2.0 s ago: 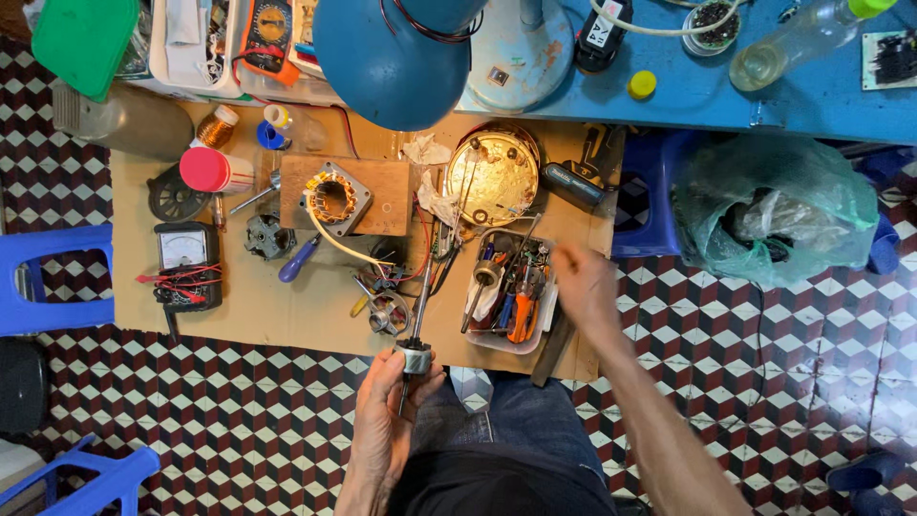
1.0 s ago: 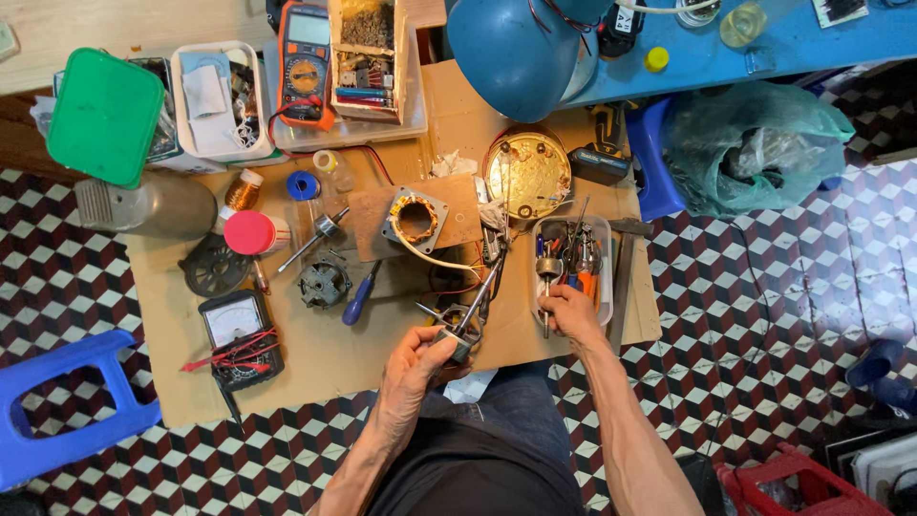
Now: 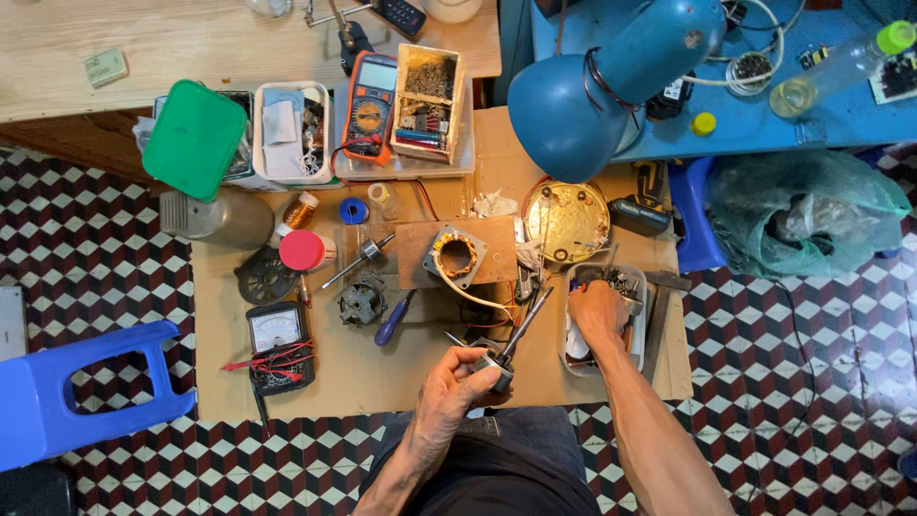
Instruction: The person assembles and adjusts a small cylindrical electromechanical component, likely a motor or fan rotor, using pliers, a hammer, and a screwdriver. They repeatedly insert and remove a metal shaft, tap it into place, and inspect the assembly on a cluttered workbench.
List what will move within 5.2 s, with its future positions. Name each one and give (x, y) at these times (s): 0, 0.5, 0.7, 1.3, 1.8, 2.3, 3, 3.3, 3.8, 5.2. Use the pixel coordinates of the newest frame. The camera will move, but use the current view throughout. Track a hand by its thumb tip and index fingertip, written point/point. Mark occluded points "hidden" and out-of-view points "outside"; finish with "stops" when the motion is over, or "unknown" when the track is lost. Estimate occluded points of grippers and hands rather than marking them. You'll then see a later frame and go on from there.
motor rotor with long steel shaft: (494, 371) (494, 338) (510, 323) (551, 294) (514, 276) (496, 253) (492, 248) (492, 247) (499, 256) (506, 284)
red and black handled pliers: hidden (626, 292) (639, 313) (680, 359) (600, 320) (537, 272) (535, 269) (537, 272) (535, 278) (542, 307)
crumpled white rag: (576, 338) (583, 322) (588, 326) (588, 306) stops
left hand: (490, 370)/(491, 356) (483, 334)/(492, 324) (498, 320)/(508, 311) (543, 288)/(553, 283) (520, 294)/(511, 259) (509, 274)/(490, 238) (507, 269)/(486, 231) (507, 268)/(483, 224) (523, 268)/(494, 240) (523, 316)/(523, 309)
right hand: (576, 284)/(585, 292) (637, 313)/(631, 310) (665, 341)/(656, 334) (683, 427)/(653, 397) (585, 334)/(580, 330) (561, 303)/(546, 260) (546, 294)/(533, 246) (537, 290)/(535, 256) (539, 297)/(544, 276) (537, 324)/(545, 309)

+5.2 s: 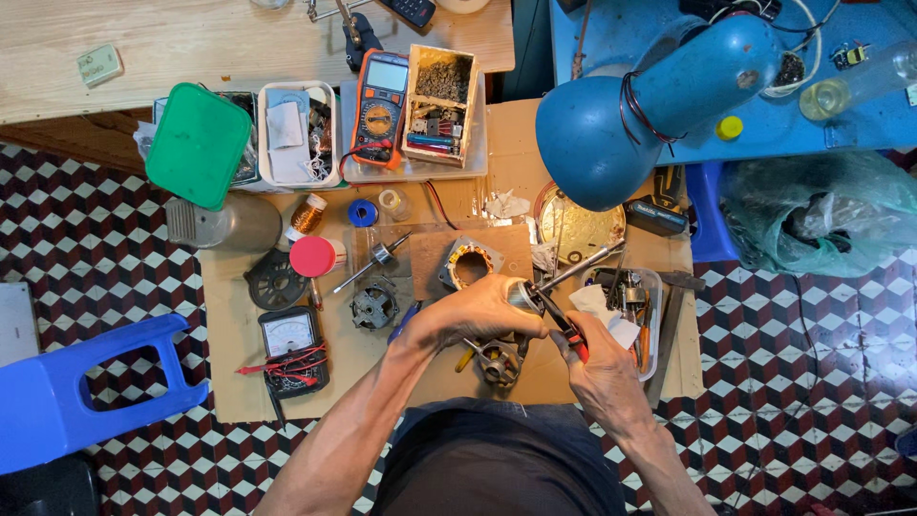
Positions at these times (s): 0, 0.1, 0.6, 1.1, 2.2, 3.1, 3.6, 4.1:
motor rotor with long steel shaft: (524, 297) (526, 297) (522, 306) (519, 314) (515, 317) (481, 246) (507, 244) (513, 250)
red and black handled pliers: (560, 320) (563, 321) (558, 328) (558, 336) (579, 334) (561, 332) (542, 291) (544, 291)
left hand: (542, 330)/(541, 322) (541, 329)/(538, 318) (538, 332)/(531, 313) (536, 326)/(520, 308) (535, 332)/(517, 308) (468, 255)/(474, 244) (501, 259)/(496, 231) (511, 265)/(503, 238)
right hand: (556, 337)/(562, 320) (560, 337)/(564, 319) (554, 347)/(560, 332) (554, 353)/(560, 336) (576, 352)/(587, 337) (547, 359)/(557, 367) (534, 312)/(541, 285) (535, 309)/(542, 282)

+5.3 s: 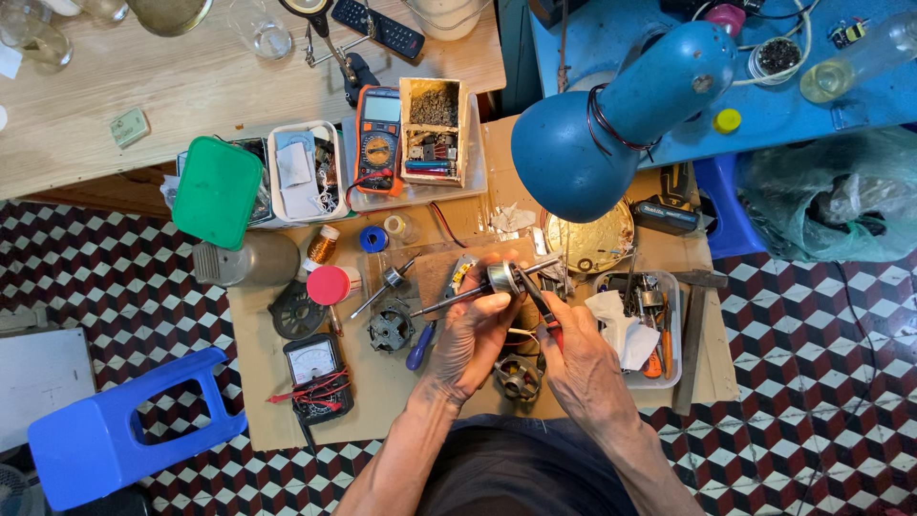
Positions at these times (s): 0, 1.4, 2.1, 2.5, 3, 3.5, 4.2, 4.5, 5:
motor rotor with long steel shaft: (502, 280) (522, 283) (520, 309) (519, 315) (527, 303) (537, 337) (537, 338) (534, 356) (509, 399)
red and black handled pliers: (543, 308) (557, 310) (568, 338) (564, 346) (606, 334) hidden hidden hidden (567, 354)
left hand: (503, 303)/(494, 260) (534, 310)/(522, 251) (526, 321)/(526, 334) (526, 334)/(535, 314) (541, 331)/(522, 284) (543, 375)/(540, 319) (537, 368)/(525, 320) (536, 386)/(521, 336) (501, 405)/(502, 407)
right hand: (544, 334)/(549, 294) (555, 329)/(568, 312) (555, 358)/(565, 346) (552, 361)/(562, 353) (603, 345)/(612, 346) (562, 354)/(555, 311) (563, 341)/(555, 324) (556, 358)/(549, 341) (535, 415)/(523, 384)

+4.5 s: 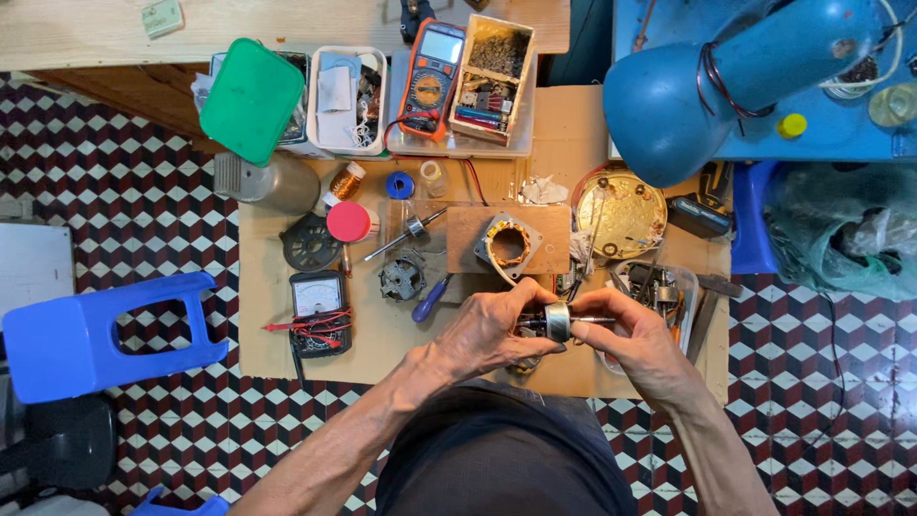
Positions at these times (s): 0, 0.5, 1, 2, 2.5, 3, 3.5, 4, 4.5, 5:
motor rotor with long steel shaft: (556, 322) (522, 360) (522, 358) (528, 342) (524, 331) stops
left hand: (556, 350)/(549, 300) (519, 361)/(512, 367) (519, 384)/(526, 352) (522, 375)/(528, 323) (522, 362)/(523, 313) stops
right hand: (576, 328)/(570, 312) (544, 380)/(537, 348) (544, 378)/(550, 340) (547, 361)/(564, 327) (559, 351)/(550, 327) (561, 345)/(551, 332) (561, 343)/(555, 331) (560, 345)/(553, 331) (557, 351)/(554, 333) (562, 343)/(559, 327)

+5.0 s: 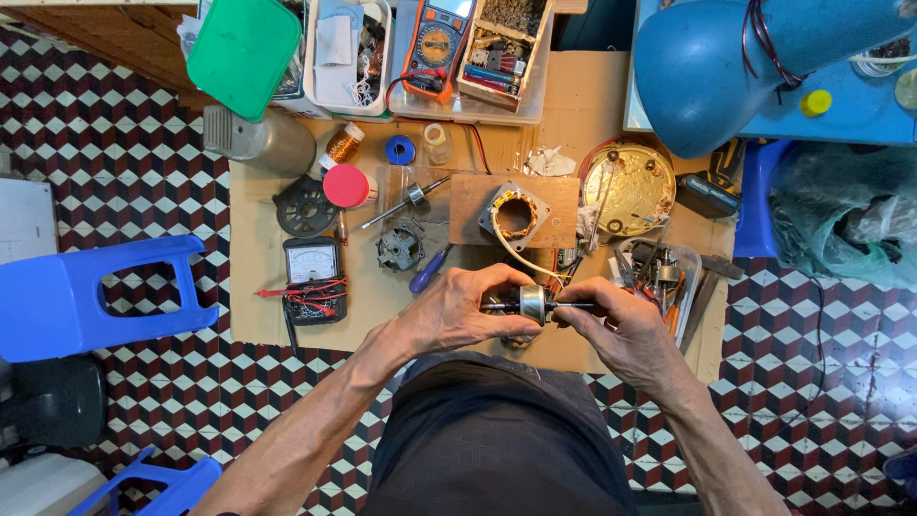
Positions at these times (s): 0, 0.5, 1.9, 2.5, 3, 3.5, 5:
motor rotor with long steel shaft: (532, 304) (541, 306) (552, 310) (550, 317) (551, 316) (476, 301) (426, 267)
motor stator with copper windings: (513, 215) (513, 215) (513, 215) (513, 215) (513, 215) (513, 215) (721, 191)
left hand: (530, 332)/(532, 290) (534, 330)/(545, 283) (540, 332)/(559, 289) (547, 345)/(555, 293) (550, 341)/(557, 302) (487, 319)/(479, 283) (412, 259)/(428, 254)
right hand: (565, 319)/(562, 302) (576, 313)/(573, 292) (582, 320)/(586, 297) (580, 332)/(585, 307) (591, 333)/(593, 305) (553, 268)/(587, 219) (687, 209)/(762, 170)

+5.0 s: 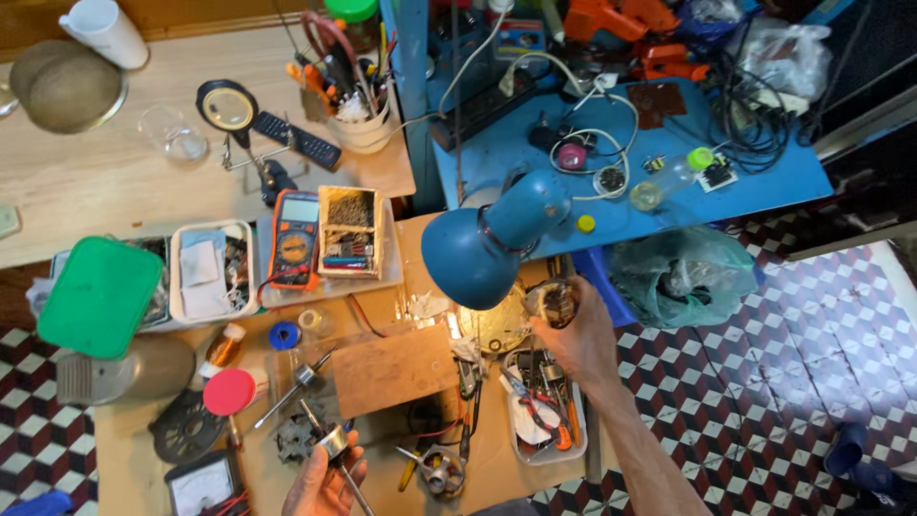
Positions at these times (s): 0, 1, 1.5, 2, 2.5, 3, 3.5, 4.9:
motor rotor with long steel shaft: (334, 444) (349, 425) (462, 435) (597, 449) (634, 439) (668, 449) (602, 500) outside
motor stator with copper windings: (552, 302) (614, 212) stops
thick rusty metal cylinder: hidden hidden hidden hidden (563, 397) (563, 397) hidden (465, 453)
left hand: (316, 443)/(335, 428) (336, 426)/(342, 411) (461, 437)/(464, 423) (598, 452)/(588, 440) (641, 438)/(620, 433) (679, 445)/(653, 443) (613, 493)/(585, 493) outside
right hand: (535, 323)/(573, 279) (582, 224)/(640, 191) (758, 479)/(804, 479) outside outside/(791, 506) (700, 432)/(691, 418) (556, 412)/(544, 391) (493, 441)/(498, 406)

